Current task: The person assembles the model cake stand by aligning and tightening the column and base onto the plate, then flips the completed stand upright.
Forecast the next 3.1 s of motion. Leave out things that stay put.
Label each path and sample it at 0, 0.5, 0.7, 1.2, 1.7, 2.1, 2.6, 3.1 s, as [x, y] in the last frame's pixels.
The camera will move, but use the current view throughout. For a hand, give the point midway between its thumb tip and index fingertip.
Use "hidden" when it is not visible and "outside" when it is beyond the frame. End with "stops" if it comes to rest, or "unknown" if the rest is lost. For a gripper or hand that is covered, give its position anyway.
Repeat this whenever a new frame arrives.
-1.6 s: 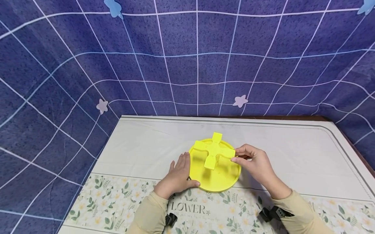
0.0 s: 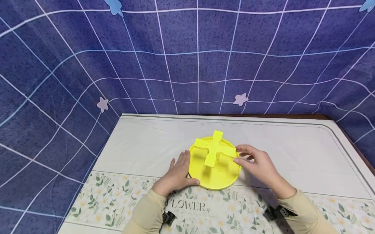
left hand: [190, 166] [189, 165] [189, 165] [189, 166] [189, 163] [189, 162] [186, 159] [183, 157]
right hand: [231, 154] [232, 164] [231, 165] [231, 165] [234, 163] [240, 159] [243, 158] [246, 159]

